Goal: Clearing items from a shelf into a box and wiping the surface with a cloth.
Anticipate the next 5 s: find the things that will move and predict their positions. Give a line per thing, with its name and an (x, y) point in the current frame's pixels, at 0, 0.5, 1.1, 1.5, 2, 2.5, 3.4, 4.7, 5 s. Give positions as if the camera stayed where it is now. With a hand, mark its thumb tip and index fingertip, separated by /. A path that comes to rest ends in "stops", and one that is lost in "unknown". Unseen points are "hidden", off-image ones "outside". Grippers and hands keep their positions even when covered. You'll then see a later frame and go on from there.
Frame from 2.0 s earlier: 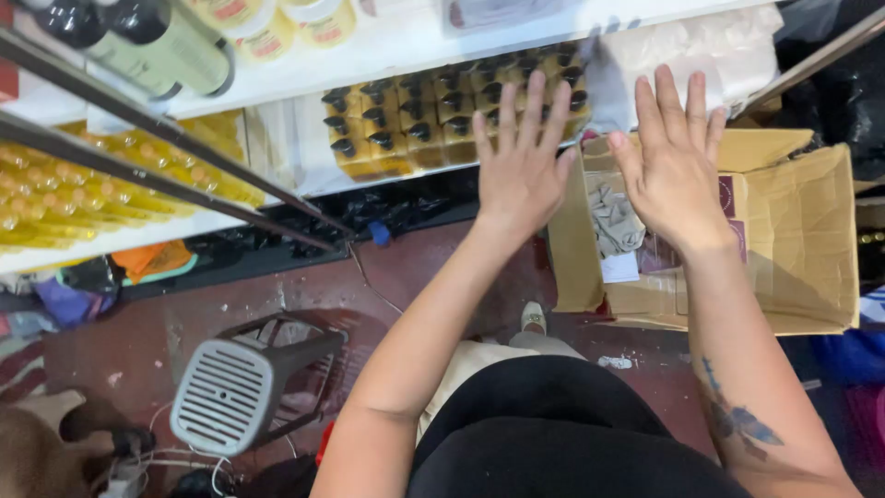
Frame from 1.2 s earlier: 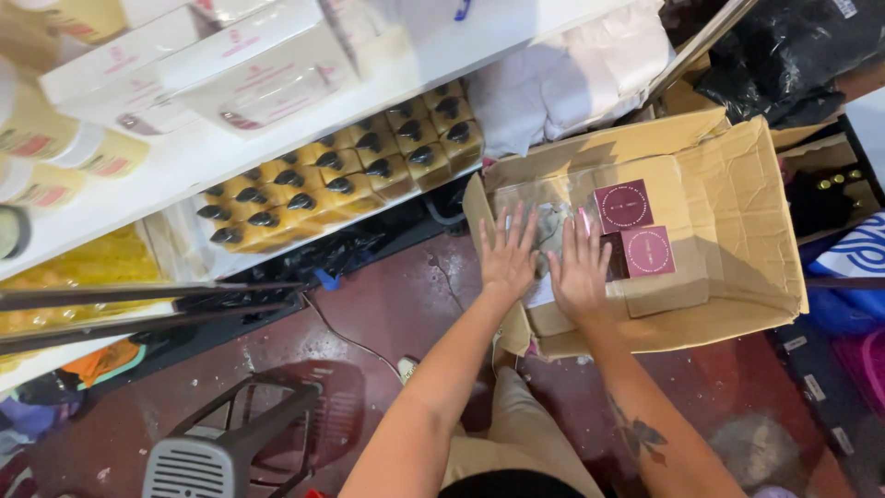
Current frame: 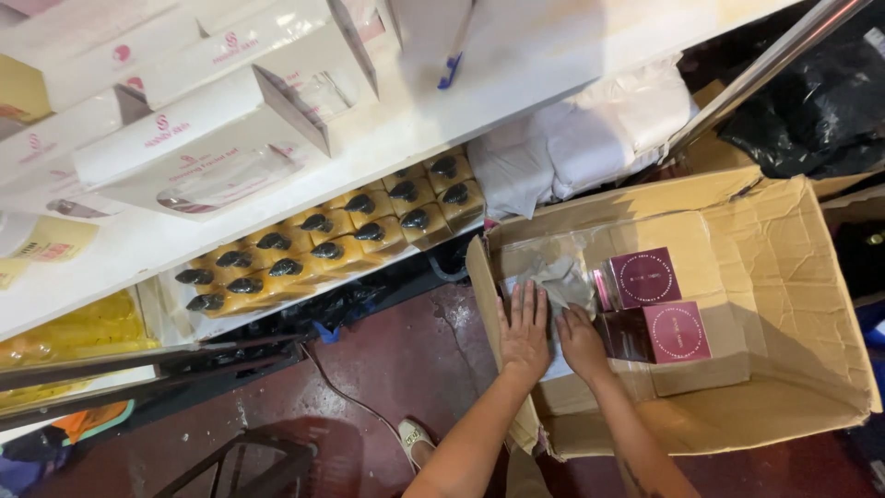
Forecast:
grey cleaning cloth: (557, 286) (600, 300) (607, 261) (489, 263) (314, 267) (329, 252) (332, 271) (493, 345) (486, 333)
pair of white Habibi Skin boxes: (219, 131) (219, 131) (219, 131) (219, 131) (219, 131) (253, 129) (289, 183) (573, 309) (573, 306)
left hand: (544, 329)/(539, 288) (570, 330)/(562, 299) (590, 330)/(566, 241) (452, 260)/(442, 252) (236, 275)/(218, 253) (252, 206)/(196, 179) (255, 228)/(215, 188) (544, 319)/(534, 277) (553, 309)/(550, 278)
right hand: (560, 317)/(564, 308) (642, 344)/(625, 331) (615, 296)/(631, 255) (486, 346)/(498, 264) (336, 226)/(381, 109) (319, 165)/(370, 26) (337, 222)/(361, 127) (585, 323)/(578, 324) (580, 316)/(575, 325)

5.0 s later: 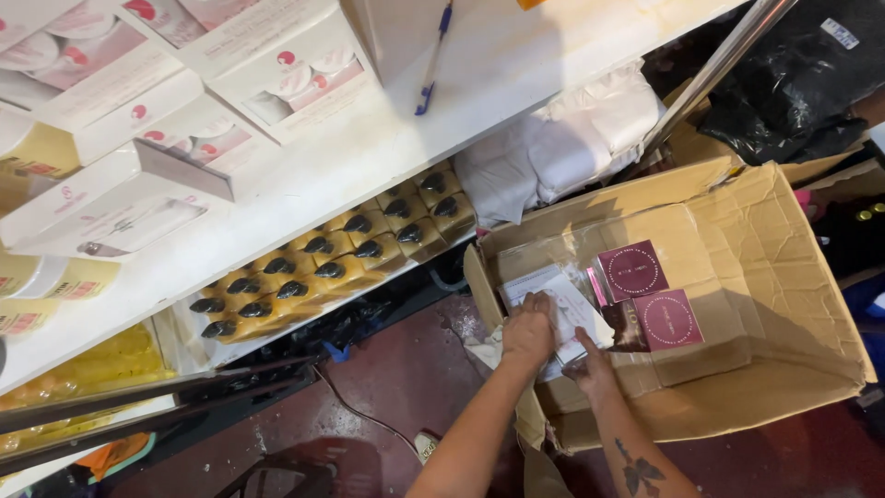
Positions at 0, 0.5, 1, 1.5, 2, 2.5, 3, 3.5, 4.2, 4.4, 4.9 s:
grey cleaning cloth: (489, 350) (494, 352) (456, 349) (243, 369) (201, 364) (218, 349) (211, 336) (238, 330) (246, 343) (245, 339) (290, 383)
pair of white Habibi Skin boxes: (570, 318) (575, 330) (554, 360) stops
white Habibi Skin box: (113, 208) (113, 208) (113, 208) (113, 208) (125, 251) (223, 200) (239, 190) (247, 194) (220, 180) (223, 168) (307, 208)
white window box with pink logo: (229, 21) (229, 21) (229, 21) (229, 21) (229, 21) (229, 21) (237, 20) (234, 45) (257, 217) (253, 210) (339, 256)
left hand: (549, 324)/(544, 295) (557, 336)/(561, 306) (518, 321)/(514, 286) (248, 324)/(192, 271) (150, 324)/(51, 304) (210, 260)/(152, 236) (225, 228)/(165, 226) (226, 231)/(183, 226) (236, 267)/(166, 226) (232, 268)/(169, 228) (281, 299)/(270, 255)
right hand: (578, 327)/(575, 335) (583, 341)/(596, 338) (527, 310)/(565, 274) (321, 211)/(356, 118) (172, 272)/(183, 195) (296, 186)/(289, 124) (295, 36)/outside (314, 40)/outside (288, 214)/(294, 163) (277, 223)/(300, 125) (350, 271)/(387, 198)

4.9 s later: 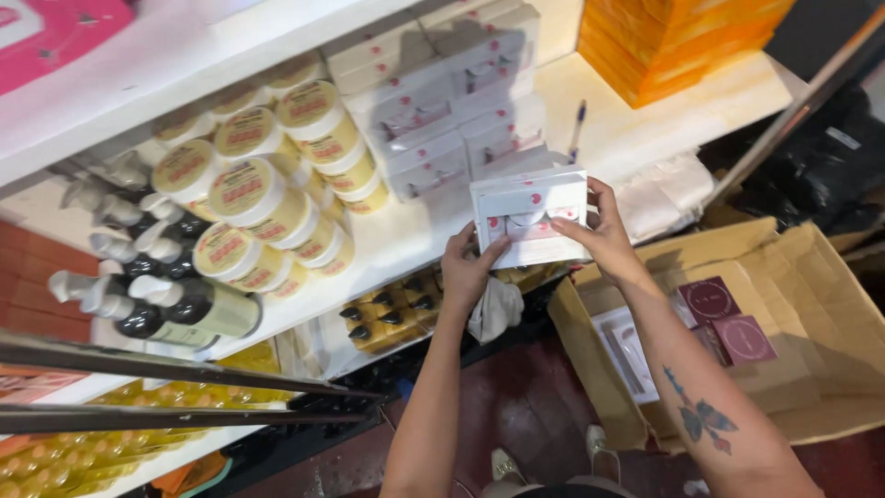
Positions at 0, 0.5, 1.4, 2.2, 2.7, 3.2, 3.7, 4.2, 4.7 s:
grey cleaning cloth: (494, 308) (588, 361) (601, 360) (586, 347) (517, 296) (421, 292) (400, 288) (429, 266) (446, 248)
white Habibi Skin box: (523, 185) (659, 326) (628, 298) (635, 294) hidden hidden hidden (610, 295) (610, 295)
white window box with pink logo: (534, 221) (666, 314) (628, 290) (624, 287) (594, 281) stops
left hand: (505, 242)/(481, 221) (634, 314)/(609, 302) (638, 327)/(623, 300) (631, 311)/(613, 282) (559, 239)/(535, 213) (443, 225)/(412, 200) (427, 216)/(379, 196) (482, 193)/(437, 173) (505, 171)/(469, 149)
right hand: (556, 223)/(579, 180) (686, 320)/(706, 322) (631, 296)/(658, 297) (634, 307)/(661, 282) (589, 224)/(606, 187) (481, 212)/(486, 172) (455, 217)/(461, 180) (532, 166)/(565, 114) (536, 150)/(545, 107)

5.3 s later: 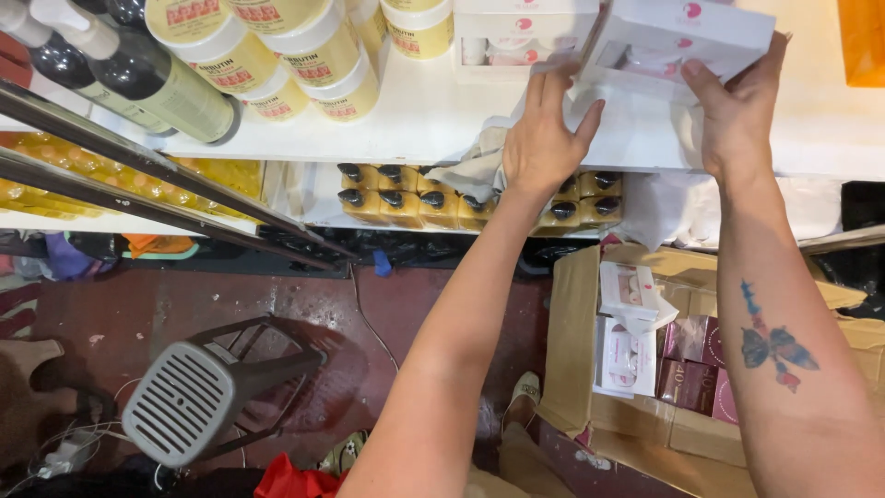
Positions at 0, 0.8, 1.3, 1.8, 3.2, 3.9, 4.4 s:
grey cleaning cloth: (481, 166) (490, 159) (491, 158) (490, 158) (493, 173) (609, 325) (612, 380)
white window box with pink logo: (678, 48) (517, 39) (506, 24) (502, 18) (548, 63) (765, 293) (689, 403)
white window box with pink logo: (526, 39) (536, 5) outside outside (556, 41) (739, 252) (684, 391)
white window box with pink logo: hidden hidden hidden hidden (559, 11) (750, 228) (691, 383)
left hand: (599, 107)/(573, 66) (505, 76)/(452, 15) (511, 68)/(460, 12) (506, 72)/(460, 15) (533, 113)/(484, 37) (693, 301)/(665, 206) (676, 383)/(663, 356)
right hand: (687, 70)/(744, 21) (561, 72)/(591, 31) outside unknown

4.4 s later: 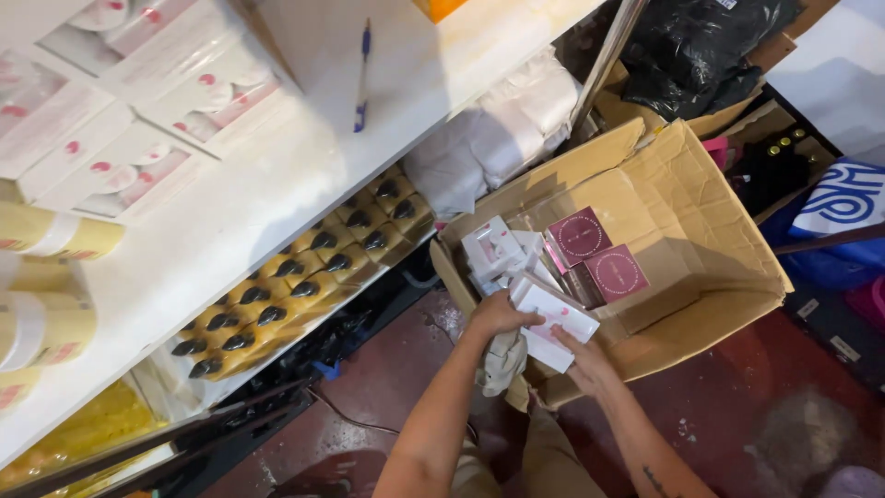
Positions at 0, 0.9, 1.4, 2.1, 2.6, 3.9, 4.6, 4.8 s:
grey cleaning cloth: (501, 360) (508, 362) (499, 370) (442, 351) (263, 330) (189, 311) stops
white window box with pink logo: (553, 336) (554, 330) (560, 353) (545, 389) (545, 389) hidden hidden hidden
white window box with pink logo: (557, 318) (550, 308) (531, 307) hidden hidden hidden hidden hidden
white window box with pink logo: (561, 304) (542, 281) (542, 281) (527, 300) (433, 361) hidden hidden hidden
pair of white window boxes with pink logos: hidden hidden hidden hidden (119, 81) (103, 34) (11, 143) outside
left hand: (540, 323)/(526, 302) (533, 313)/(512, 309) (530, 326)/(517, 315) (484, 307)/(464, 275) (220, 259)/(168, 230) (135, 227)/(30, 220) (144, 230)/(41, 221) (141, 228)/(32, 218)
right hand: (556, 330)/(552, 322) (555, 324)/(566, 307) (559, 358)/(563, 328) (533, 334)/(543, 292) (315, 220)/(313, 161) (203, 70)/outside (91, 135)/(50, 64) (67, 127)/(18, 52)

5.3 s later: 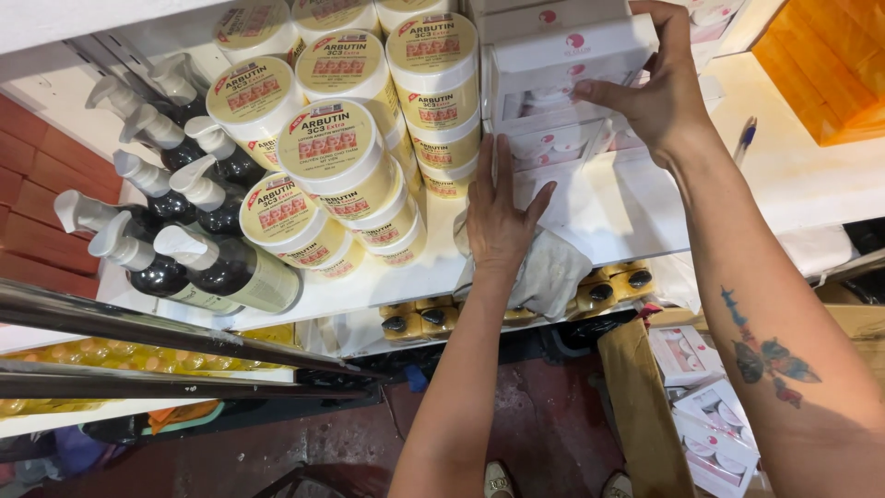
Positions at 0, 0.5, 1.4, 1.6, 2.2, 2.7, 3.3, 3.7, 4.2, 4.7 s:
grey cleaning cloth: (542, 271) (542, 271) (536, 285) (538, 297) (533, 299) (523, 306) (523, 315) (538, 320) (678, 429) outside
pair of white window boxes with pink logos: (570, 69) (572, 64) (597, 169) (579, 182) (581, 192) (585, 206) (596, 217) (616, 247) (780, 389) outside
white window box with pink logo: (662, 110) (662, 110) (662, 110) (662, 110) (671, 119) (683, 155) (603, 166) (619, 196) (783, 339) (810, 465)
left hand: (552, 186)/(500, 137) (549, 183)/(483, 140) (549, 243)/(484, 176) (555, 226)/(488, 168) (551, 237)/(502, 180) (547, 250)/(510, 183) (571, 264)/(523, 175) (590, 287)/(554, 196) (756, 422)/(718, 318) outside/(742, 462)
right hand: (580, 94)/(622, 19) (589, 95)/(627, 18) (633, 192)/(652, 109) (607, 203)/(625, 134) (696, 133)/(738, 87) (729, 171)/(747, 137) (697, 211)/(673, 177) (624, 289)/(702, 219) (758, 430)/(766, 399) outside/(851, 490)

